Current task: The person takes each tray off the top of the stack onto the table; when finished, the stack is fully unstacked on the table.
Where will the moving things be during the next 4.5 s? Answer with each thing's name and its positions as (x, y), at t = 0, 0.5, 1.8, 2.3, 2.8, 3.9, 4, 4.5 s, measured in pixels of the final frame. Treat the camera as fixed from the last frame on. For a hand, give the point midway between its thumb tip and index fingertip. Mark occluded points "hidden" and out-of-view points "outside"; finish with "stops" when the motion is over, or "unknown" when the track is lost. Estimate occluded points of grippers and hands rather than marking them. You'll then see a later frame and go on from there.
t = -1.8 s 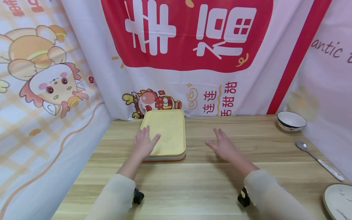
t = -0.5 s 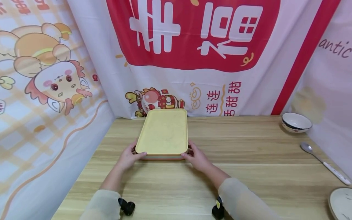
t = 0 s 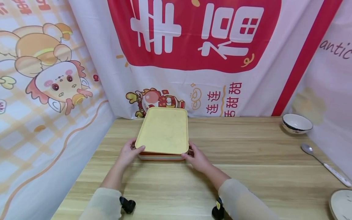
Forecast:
yellow tray: (164, 130) (164, 129) (127, 127) (114, 135) (115, 139) (118, 142) stops
left hand: (139, 142) (138, 140) (96, 144) (79, 149) (82, 153) (93, 150) (99, 149) (130, 147)

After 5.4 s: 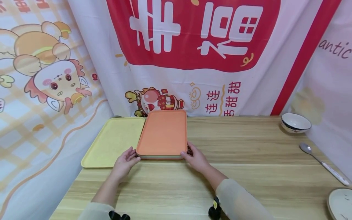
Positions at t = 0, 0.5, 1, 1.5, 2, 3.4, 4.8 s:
orange tray: (164, 132) (164, 132) (163, 131) (169, 130) (182, 125) (212, 134) (211, 136)
right hand: (182, 146) (181, 145) (181, 142) (189, 140) (206, 137) (234, 145) (189, 139)

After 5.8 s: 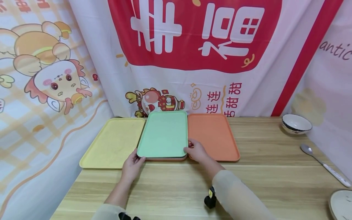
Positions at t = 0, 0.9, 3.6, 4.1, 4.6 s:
green tray: (164, 133) (166, 123) hidden hidden (259, 139)
right hand: (182, 143) (189, 132) unknown

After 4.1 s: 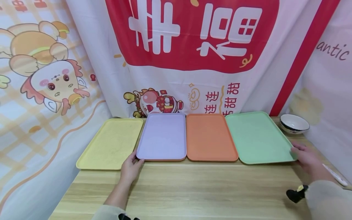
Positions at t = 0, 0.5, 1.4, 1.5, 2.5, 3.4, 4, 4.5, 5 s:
purple tray: (163, 136) (163, 136) (163, 136) (163, 136) (163, 135) (167, 134) (189, 128) (216, 135) (217, 161)

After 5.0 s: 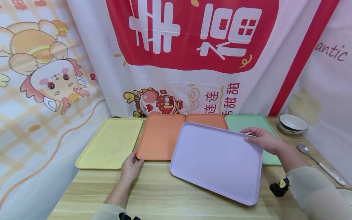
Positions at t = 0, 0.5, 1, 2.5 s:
purple tray: (217, 160) (217, 170) (217, 181) hidden
right hand: (239, 135) (235, 140) (231, 150) unknown

